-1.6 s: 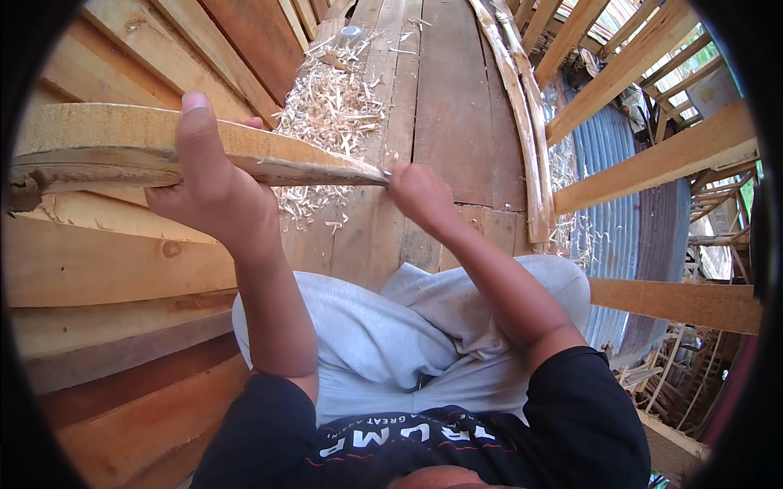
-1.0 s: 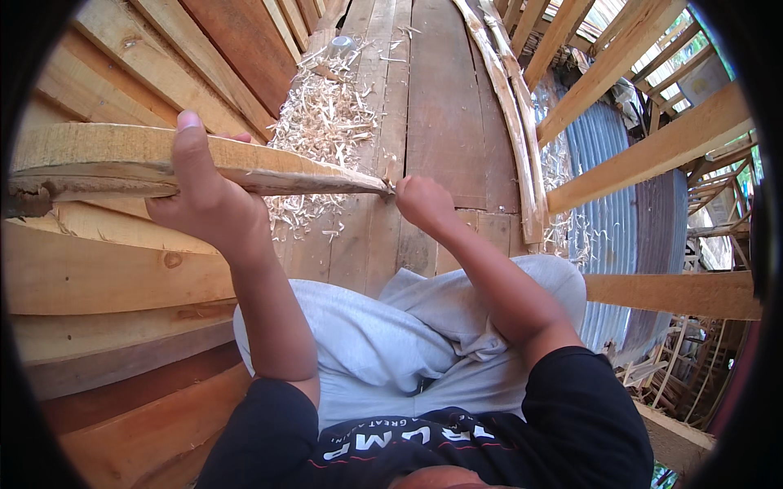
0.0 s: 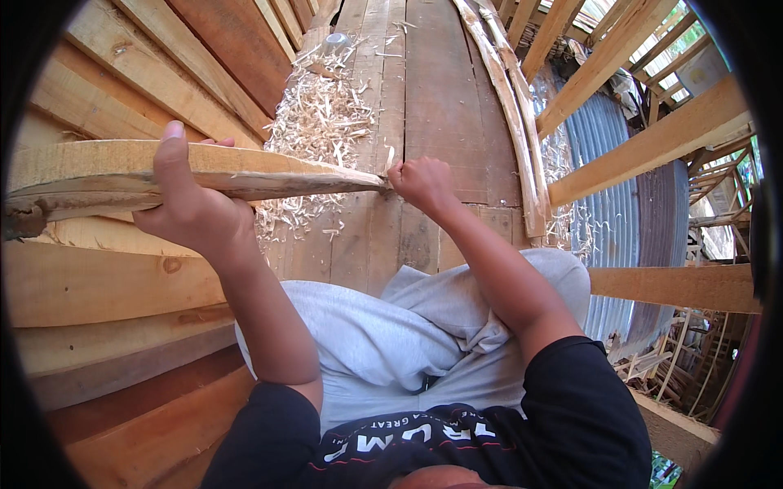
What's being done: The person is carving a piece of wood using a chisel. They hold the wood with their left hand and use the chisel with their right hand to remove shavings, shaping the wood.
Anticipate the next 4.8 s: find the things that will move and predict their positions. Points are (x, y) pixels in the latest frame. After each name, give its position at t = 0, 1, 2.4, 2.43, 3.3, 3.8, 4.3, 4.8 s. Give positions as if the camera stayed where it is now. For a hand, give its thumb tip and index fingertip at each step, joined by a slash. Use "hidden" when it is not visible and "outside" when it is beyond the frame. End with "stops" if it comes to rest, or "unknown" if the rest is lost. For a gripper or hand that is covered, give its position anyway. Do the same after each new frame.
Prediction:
long wooden plank: (214, 171) (213, 173) (212, 175) (213, 175) (212, 183) (216, 179) (200, 197) (215, 180)
knife-like carving blade: (382, 177) (380, 172) (384, 163) (384, 167) (385, 172) (364, 169) (403, 173) (342, 162)
left hand: (179, 129)/(173, 136) (173, 135)/(195, 152) (175, 139)/(171, 134) (176, 140)/(168, 130) (180, 163)/(177, 124) (195, 167)/(170, 120) (246, 186)/(200, 128) (192, 165)/(168, 123)
right hand: (400, 167)/(411, 180) (395, 176)/(406, 204) (389, 171)/(394, 173) (390, 174)/(395, 176) (401, 169)/(408, 186) (384, 165)/(391, 191) (407, 172)/(412, 186) (374, 170)/(387, 199)

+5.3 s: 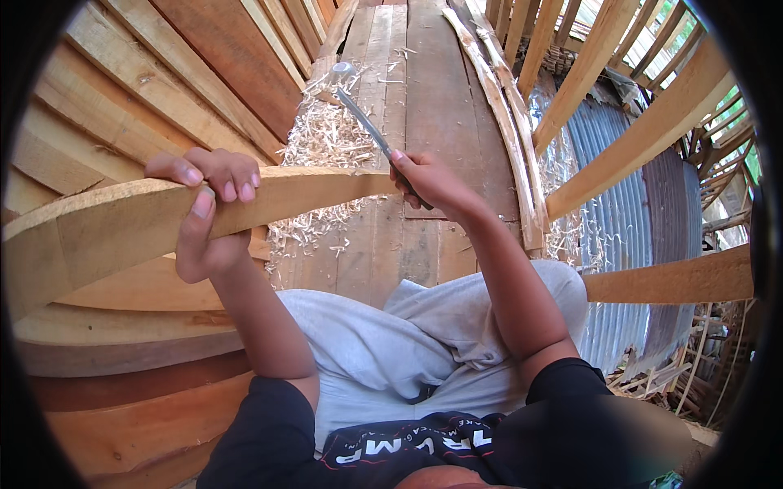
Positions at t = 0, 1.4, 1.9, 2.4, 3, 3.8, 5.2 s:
long wooden plank: (224, 211) (251, 185) (248, 186) (235, 184) (201, 202) (240, 237) (235, 223)
knife-like carving blade: (379, 139) (378, 173) (362, 162) (340, 171) (331, 175) hidden (342, 163)
left hand: (203, 203)/(188, 171) (228, 165)/(242, 147) (219, 170)/(236, 152) (200, 163)/(216, 155) (135, 210)/(134, 176) (213, 240)/(177, 207) (203, 245)/(166, 209)
right hand: (393, 152)/(398, 181) (392, 171)/(396, 192) (385, 171)/(385, 190) (364, 167)/(368, 195) (370, 170)/(376, 196) (399, 180)/(407, 192) (369, 172)/(374, 197)

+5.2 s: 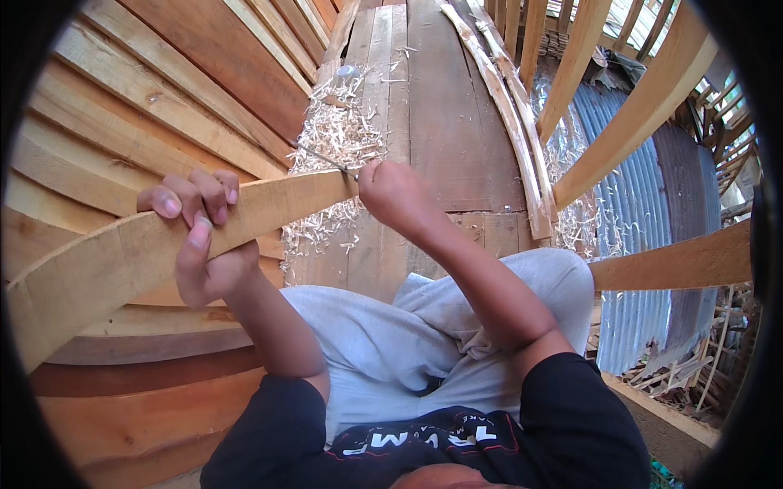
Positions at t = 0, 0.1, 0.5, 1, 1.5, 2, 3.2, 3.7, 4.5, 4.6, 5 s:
long wooden plank: (229, 224) (234, 245) (239, 229) (218, 222) (211, 224) (226, 224) (230, 225) (244, 244) (242, 227) (242, 225) (242, 219)
knife-like carving blade: (340, 166) (321, 185) (353, 174) (367, 144) (379, 178) (362, 163) (350, 170) (344, 172) (320, 180) (361, 172) (397, 175)
left hand: (203, 243)/(171, 215) (206, 257)/(172, 229) (208, 247)/(171, 217) (185, 229)/(157, 203) (181, 227)/(157, 208) (192, 233)/(162, 207) (204, 238)/(168, 213) (221, 259)/(182, 233) unknown
right hand: (365, 174)/(375, 197) (366, 175)/(377, 197) (369, 173)/(377, 196) (384, 156)/(401, 172) (386, 195)/(409, 210) (378, 180)/(397, 191) (377, 171)/(383, 194) (373, 172)/(383, 194) (363, 170)/(377, 197) (371, 168)/(383, 194) (396, 168)/(402, 188)

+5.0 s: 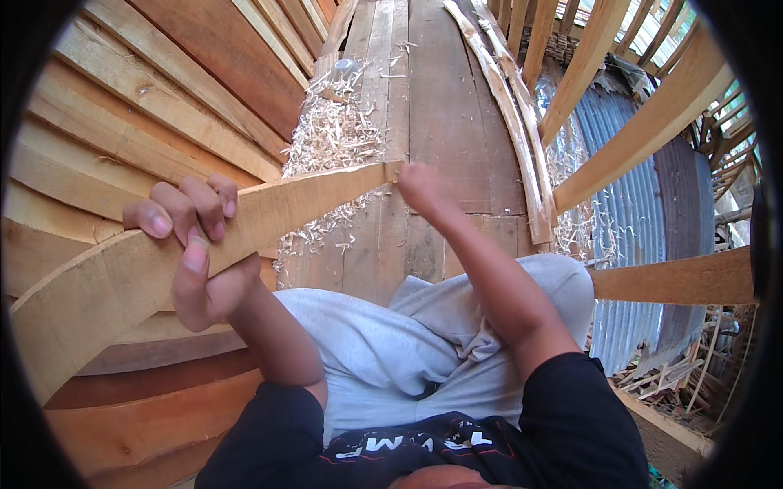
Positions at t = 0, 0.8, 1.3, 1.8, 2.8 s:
long wooden plank: (235, 227) (225, 227) (216, 232) (231, 223) (218, 223)
knife-like carving blade: (393, 174) (348, 178) (316, 183) (373, 170) (345, 169)
left hand: (197, 258)/(152, 229) (186, 253)/(146, 222) (176, 256)/(141, 230) (191, 260)/(154, 235) (179, 256)/(142, 235)
right hand: (392, 167)/(397, 187) (397, 167)/(406, 183) (359, 165)/(375, 196) (393, 163)/(398, 188) (372, 167)/(378, 191)

